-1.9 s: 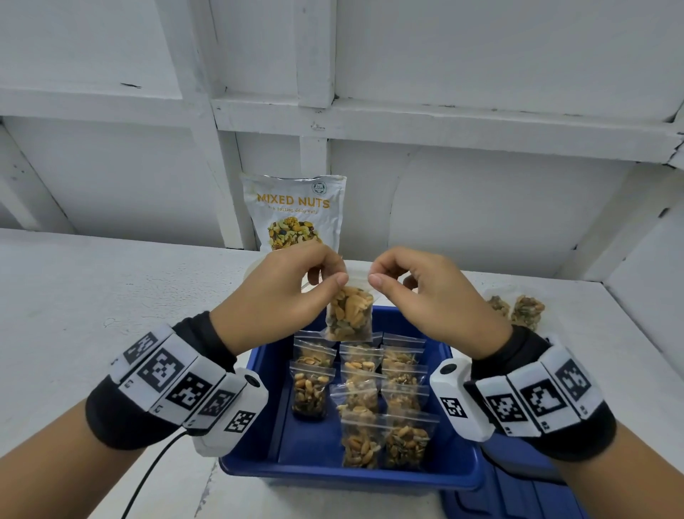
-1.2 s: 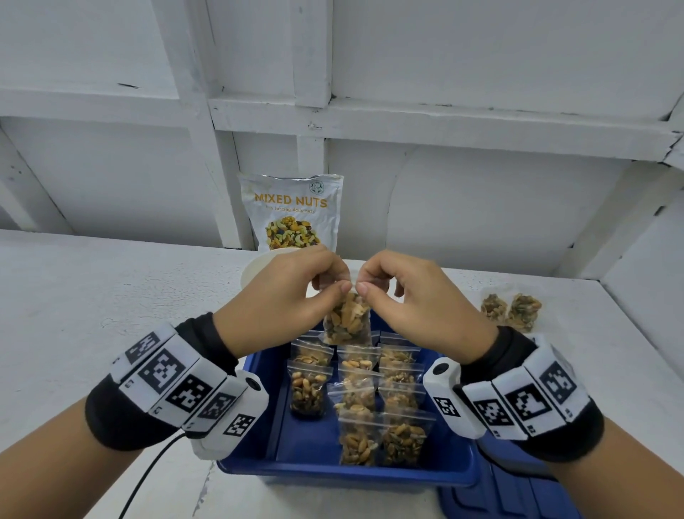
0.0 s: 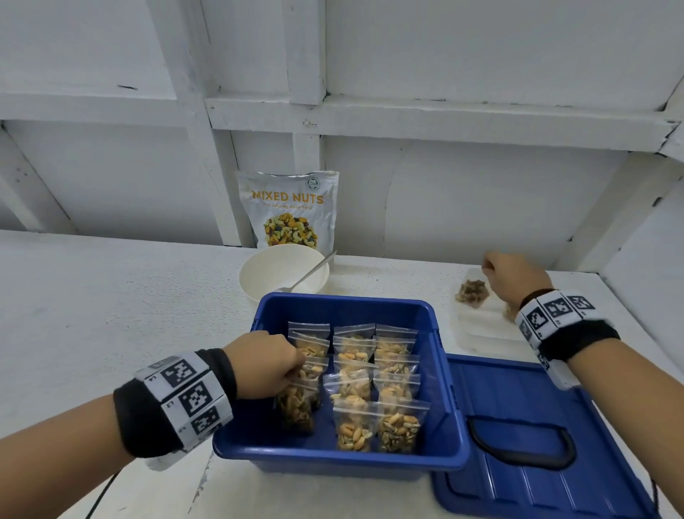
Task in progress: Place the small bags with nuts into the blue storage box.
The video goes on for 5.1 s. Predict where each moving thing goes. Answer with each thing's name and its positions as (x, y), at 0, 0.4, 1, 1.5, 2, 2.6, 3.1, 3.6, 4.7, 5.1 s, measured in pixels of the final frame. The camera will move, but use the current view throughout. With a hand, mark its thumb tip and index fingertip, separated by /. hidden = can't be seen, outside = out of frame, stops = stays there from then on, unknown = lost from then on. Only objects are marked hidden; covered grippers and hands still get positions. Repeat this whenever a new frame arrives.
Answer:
small clear bag of nuts: (472, 290) (408, 274) (348, 287) (364, 294) (361, 299) (362, 307) (332, 339) (307, 416) (287, 425) (287, 425)
small clear bag of nuts: (511, 312) (511, 312) (511, 312) (511, 312) (511, 312) (511, 312) (518, 308) (521, 307) (352, 298) (346, 302)
left hand: (301, 368)/(300, 364) (340, 293)/(341, 281) (346, 249)/(350, 253) (353, 254)/(358, 259) (359, 259)/(362, 255) (371, 268)/(366, 270) (332, 326)/(329, 328) (305, 390)/(303, 395) (352, 267)/(350, 271) (349, 269)/(351, 276)
right hand: (492, 264)/(488, 270) (418, 233)/(416, 236) (381, 258)/(379, 259) (393, 259)/(394, 266) (383, 260)/(379, 267) (372, 270)/(369, 277) (451, 262)/(445, 257) (540, 296)/(540, 285) (368, 268)/(367, 276) (375, 277)/(373, 283)

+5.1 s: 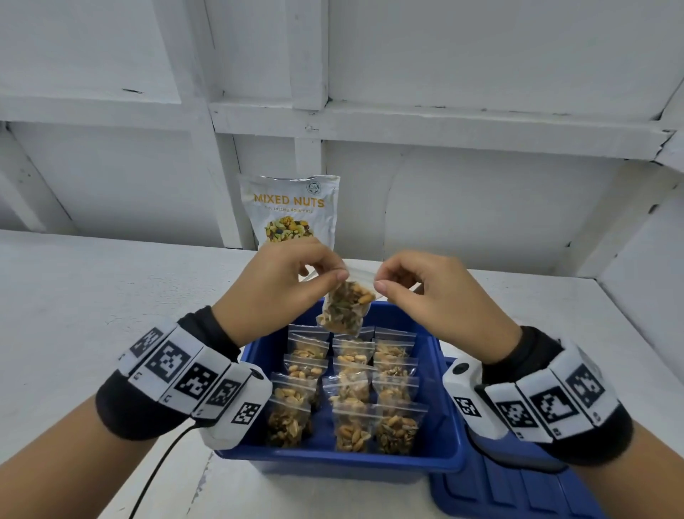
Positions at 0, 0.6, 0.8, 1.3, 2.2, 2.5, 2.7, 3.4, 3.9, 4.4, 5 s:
small clear bag of nuts: (346, 304) (345, 303) (355, 304) (358, 304) (365, 317) (365, 327) (338, 353) (323, 427) stops
blue lid with black handle: (522, 456) (522, 456) (522, 456) (522, 456) (522, 456) (522, 456) (522, 456) (522, 456) (522, 456) (559, 470) (585, 405)
left hand: (349, 272)/(351, 279) (337, 264)/(339, 270) (345, 268)/(344, 271) (350, 268)/(353, 273) (371, 281)/(368, 287) (374, 298)/(367, 303) (345, 331)/(336, 335) (324, 410)/(311, 415) (286, 311)/(282, 301) (257, 338)/(257, 316) (269, 340)/(268, 317)
right hand: (375, 280)/(373, 286) (382, 281)/(377, 283) (389, 277)/(386, 283) (382, 278)/(379, 282) (375, 285)/(376, 293) (380, 301)/(376, 305) (408, 315)/(398, 318) (431, 358)/(426, 324) (469, 448)/(475, 396) outside/(490, 433) (496, 438)/(474, 335)

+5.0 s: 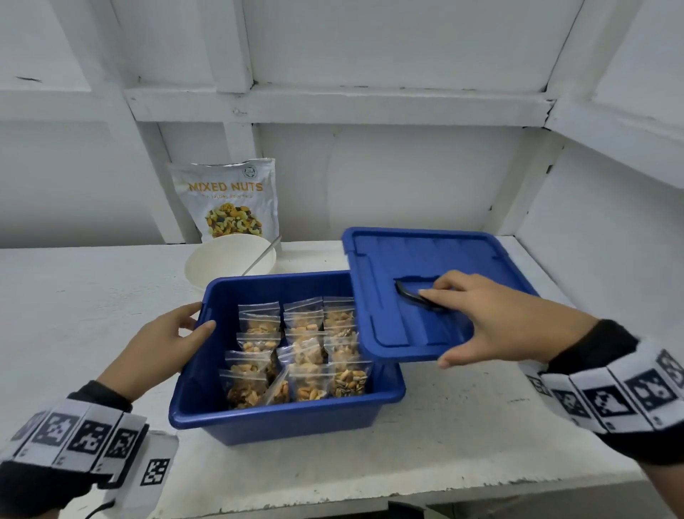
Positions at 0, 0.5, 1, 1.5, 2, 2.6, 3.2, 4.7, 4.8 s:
blue lid with black handle: (440, 291) (297, 327) (302, 329) (280, 339) (316, 244) (371, 178) (365, 198) (360, 207) (360, 207)
blue storage box: (289, 356) (289, 356) (289, 356) (292, 361) (319, 282) (371, 197) (364, 220) (360, 228) (360, 228)
clear plastic container: (429, 284) (429, 284) (429, 284) (429, 284) hidden hidden hidden (410, 277) (397, 283)
left hand: (216, 318)/(213, 298) (231, 320)/(228, 309) (222, 323)/(219, 301) (203, 321)/(208, 315) (225, 219)/(235, 222) (304, 177)/(311, 165) (306, 199)/(311, 197) (309, 210)/(305, 220) (306, 215)/(306, 222)
right hand: (421, 363)/(402, 284) (302, 406)/(289, 338) (396, 294)/(392, 286) (379, 325)/(375, 327) (411, 242)/(408, 251) (434, 186)/(432, 183) (416, 201)/(413, 203) (429, 256)/(443, 246) (419, 265)/(436, 254)

